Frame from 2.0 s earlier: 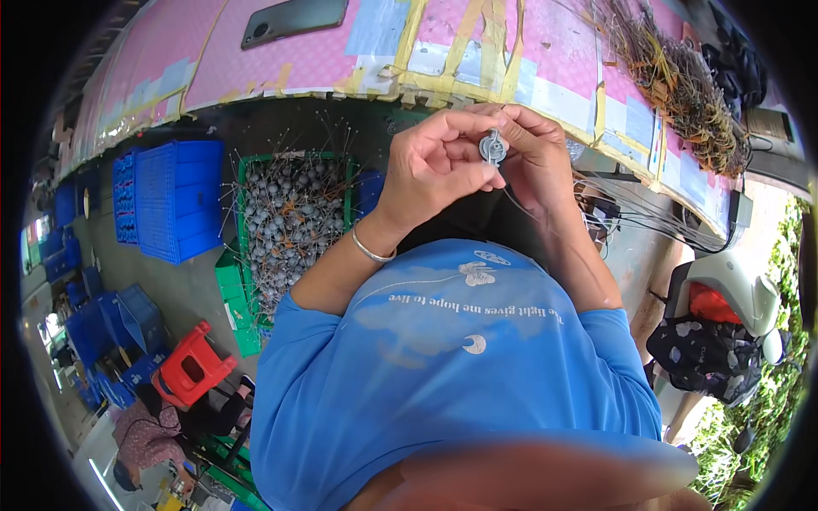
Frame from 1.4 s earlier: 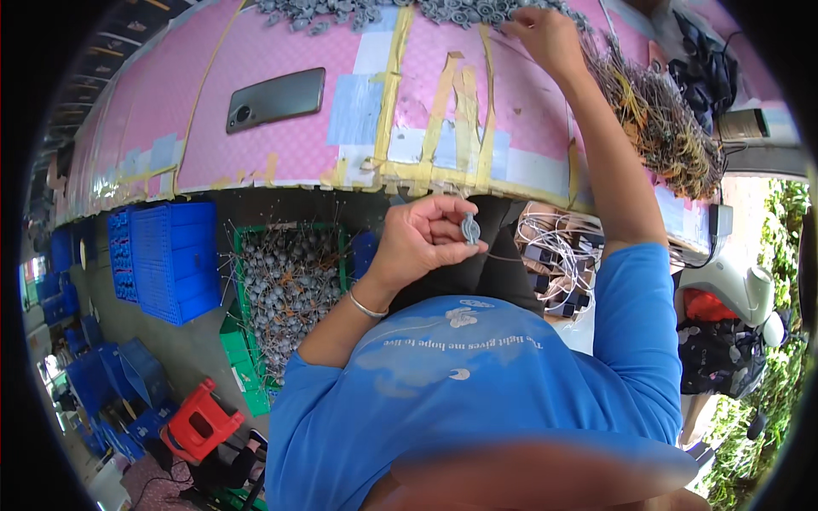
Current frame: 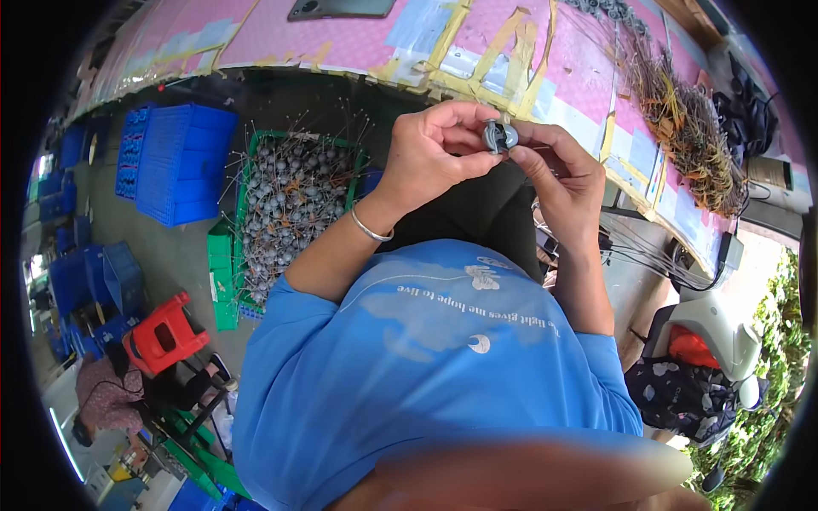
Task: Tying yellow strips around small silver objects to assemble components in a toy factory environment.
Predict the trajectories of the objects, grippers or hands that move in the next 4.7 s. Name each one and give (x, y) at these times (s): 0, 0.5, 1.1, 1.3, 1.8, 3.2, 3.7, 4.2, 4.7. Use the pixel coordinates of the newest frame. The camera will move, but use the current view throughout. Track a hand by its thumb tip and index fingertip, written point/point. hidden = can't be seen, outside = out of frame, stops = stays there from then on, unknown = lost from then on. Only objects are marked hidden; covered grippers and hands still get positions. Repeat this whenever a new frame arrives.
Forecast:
grey plastic half-shell: (492, 137) (486, 145) (505, 138) (498, 133) (446, 145) hidden hidden hidden hidden
grey plastic dome cap: (507, 135) (496, 142) (508, 136) (501, 131) (449, 144) hidden hidden hidden hidden
grey plastic half-shell: hidden hidden hidden hidden hidden outside (491, 148) (492, 133) (484, 136)
thin grey wire with yellow strip: hidden hidden hidden hidden hidden hidden (556, 117) (498, 152) (483, 157)
left hand: (494, 158)/(493, 117) (487, 159)/(494, 129) (507, 162)/(511, 117) (507, 155)/(502, 114) (435, 163)/(426, 149) outside (490, 152)/(501, 130) (489, 148)/(497, 117) (473, 127)/(490, 116)
right hand: (519, 150)/(517, 129) (504, 157)/(503, 140) (519, 131)/(503, 125) (516, 128)/(502, 121) (497, 136)/(486, 120) (709, 151)/(706, 147) (567, 133)/(557, 132) (514, 153)/(512, 155) (495, 177)/(498, 171)

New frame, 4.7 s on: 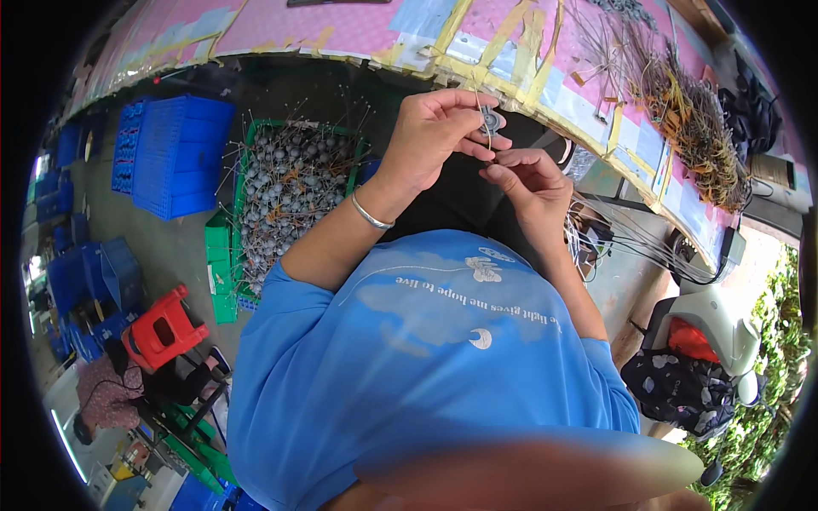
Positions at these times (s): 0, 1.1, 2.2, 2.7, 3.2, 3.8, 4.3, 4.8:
grey plastic half-shell: (491, 121) (515, 135) (491, 132) (485, 112) (494, 136) (500, 125) (525, 120) (519, 121)
thin grey wire with yellow strip: (489, 143) (521, 208) (486, 189) (502, 175) (503, 193) (504, 178) (522, 145) (541, 111)
grey plastic dome cap: hidden hidden (575, 17) (524, 83) (506, 134) (507, 126) (528, 119) (522, 121)
left hand: (480, 113)/(496, 102) (512, 155)/(520, 112) (489, 152)/(498, 117) (490, 134)/(486, 96) (494, 155)/(496, 116) (493, 139)/(505, 111) (521, 145)/(526, 101) (518, 140)/(507, 96)
right hand: (501, 164)/(505, 158) (533, 97)/(520, 93) (579, 21)/(577, 11) (531, 93)/(532, 70) (516, 151)/(514, 130) (520, 135)/(515, 120) (548, 114)/(521, 107) (534, 126)/(525, 108)

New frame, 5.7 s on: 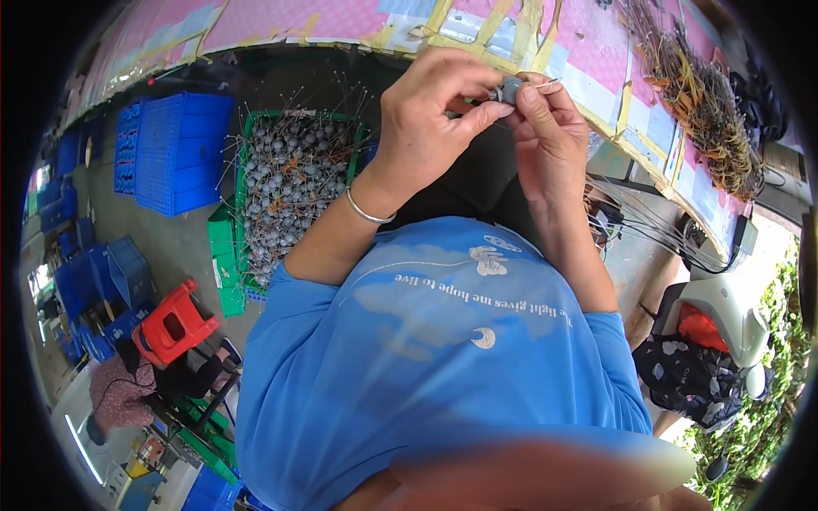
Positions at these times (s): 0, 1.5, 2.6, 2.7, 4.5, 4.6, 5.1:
grey plastic half-shell: (509, 89) (294, 131) hidden hidden hidden hidden hidden
thin grey wire with yellow strip: (544, 84) (309, 119) hidden hidden hidden hidden hidden
grey plastic dome cap: (513, 89) (296, 130) hidden hidden hidden hidden hidden
left hand: (504, 100)/(490, 79) (298, 147)/(288, 130) outside outside (508, 133)/(521, 99) (507, 131)/(522, 94) (504, 121)/(514, 98)
right hand: (527, 93)/(523, 75) (512, 98)/(497, 81) (698, 106)/(697, 99) (702, 109)/(702, 102) (533, 135)/(529, 133) (536, 132)/(531, 131) (526, 146)/(522, 140)

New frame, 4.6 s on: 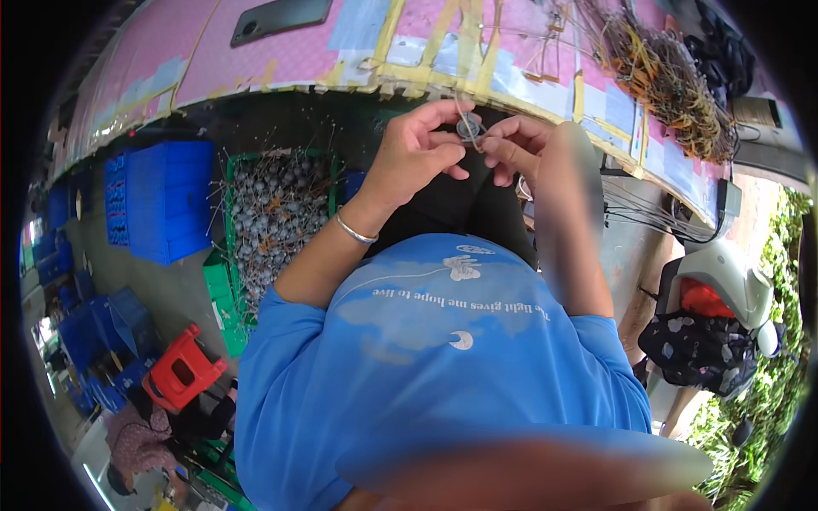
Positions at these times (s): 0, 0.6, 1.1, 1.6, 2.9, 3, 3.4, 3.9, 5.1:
grey plastic half-shell: (469, 126) (462, 131) (480, 168) (472, 160) (431, 134) (435, 134) (432, 118) (463, 109) (460, 111)
thin grey wire with yellow strip: (474, 141) (465, 150) (510, 236) (505, 223) (469, 181) (468, 173) hidden hidden hidden
grey plastic dome cap: hidden hidden hidden hidden outside outside outside (478, 102) (451, 115)
left hand: (462, 146)/(472, 107) (458, 138)/(465, 113) (467, 163)/(489, 149) (464, 142)/(471, 139) (428, 149)/(436, 117) (431, 153)/(441, 119) (436, 138)/(438, 101) (473, 130)/(460, 88) (475, 141)/(459, 80)
right hand: (490, 142)/(486, 141) (483, 157)/(479, 152) (491, 130)/(468, 109) (496, 117)/(478, 113) (541, 5)/(545, 3) outside (527, 5)/outside (489, 118)/(481, 90) (481, 97)/(451, 85)

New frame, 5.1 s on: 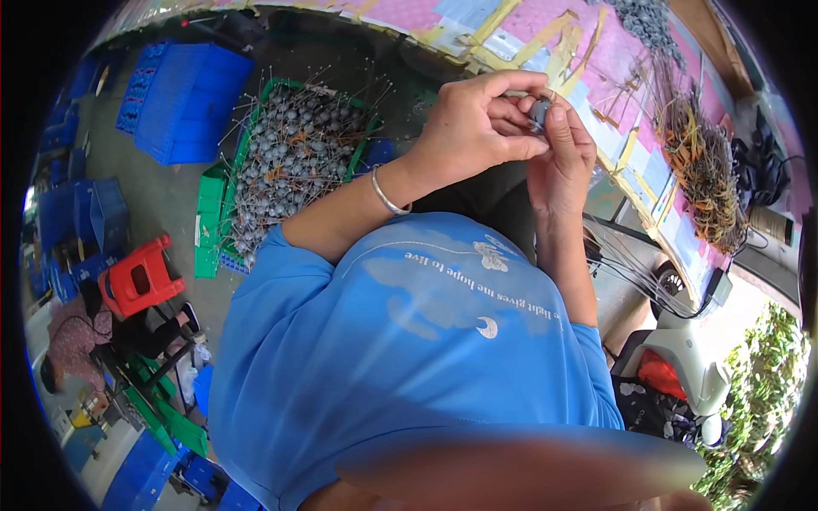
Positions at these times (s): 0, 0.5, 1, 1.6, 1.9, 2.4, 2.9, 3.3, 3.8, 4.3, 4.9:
grey plastic half-shell: (537, 114) (470, 106) hidden hidden hidden hidden hidden hidden hidden hidden hidden
grey plastic dome cap: (542, 111) (473, 105) hidden hidden hidden hidden hidden hidden hidden hidden hidden
grey plastic half-shell: hidden hidden hidden hidden (535, 34) (519, 99) (518, 109) (540, 155) (548, 139) (523, 117) (517, 112)
thin grey wire with yellow strip: hidden hidden hidden (641, 110) (640, 122) (521, 115) (509, 141) (560, 229) (549, 221) (544, 170) (537, 157)
left hand: (539, 144)/(548, 88) (460, 124)/(454, 106) (302, 100)/(285, 75) outside (531, 46)/(544, 28) (512, 110)/(523, 80) (507, 98)/(521, 93) (535, 143)/(550, 138) (538, 147)/(550, 126) (517, 138)/(528, 107) (510, 134)/(519, 103)
right hand: (561, 110)/(538, 89) (506, 97)/(497, 85) (613, 117)/(621, 114) (633, 131)/(638, 129) (657, 149)/(653, 139) (531, 125)/(534, 120) (508, 153)/(515, 149) (559, 132)/(541, 124) (556, 121)/(546, 117) (599, 24)/(602, 16) (576, 4)/(580, 0)

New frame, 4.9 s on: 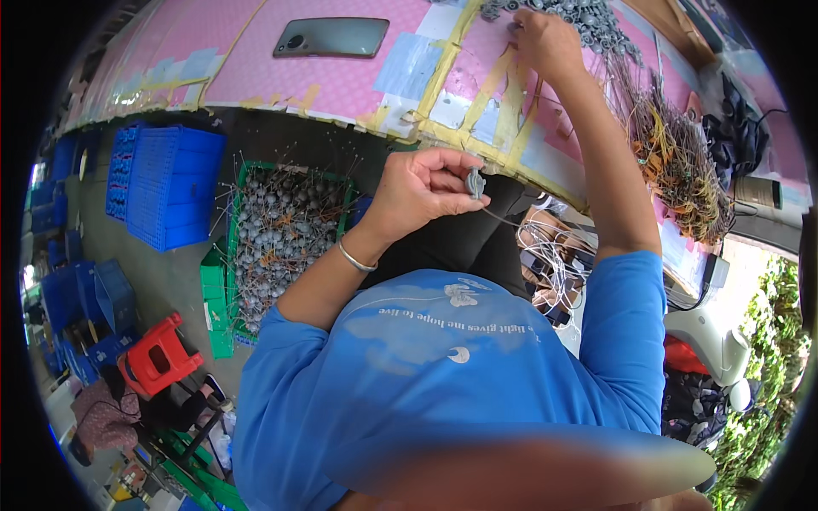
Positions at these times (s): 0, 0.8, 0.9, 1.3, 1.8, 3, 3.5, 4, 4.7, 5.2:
grey plastic half-shell: (476, 183) (466, 190) (465, 189) (496, 187) (493, 172) (404, 204) hidden hidden hidden hidden
thin grey wire with yellow strip: (504, 220) (502, 222) (502, 222) (502, 224) hidden (427, 264) hidden hidden hidden hidden
grey plastic dome cap: (516, 27) (474, 189) (471, 188) (501, 185) (495, 170) (406, 202) hidden hidden hidden hidden
grey plastic half-shell: hidden hidden hidden hidden hidden hidden hidden hidden (462, 174) (476, 187)
thin grey wire with yellow strip: hidden hidden hidden hidden hidden hidden hidden hidden (574, 157) (487, 198)
left hand: (473, 203)/(477, 168) (471, 206)/(471, 176) (468, 203)/(471, 176) (491, 204)/(498, 164) (497, 197)/(488, 162) (392, 217)/(385, 203) (272, 155)/(257, 135) outside (465, 188)/(472, 164) (471, 202)/(481, 166)
right hand: (518, 28)/(521, 21) (481, 203)/(479, 184) (479, 201)/(477, 182) (512, 186)/(490, 168) (514, 166)/(497, 159) (439, 200)/(420, 175) (442, 209)/(428, 191) (580, 148)/(586, 135) (559, 170)/(558, 162) (491, 209)/(498, 184)

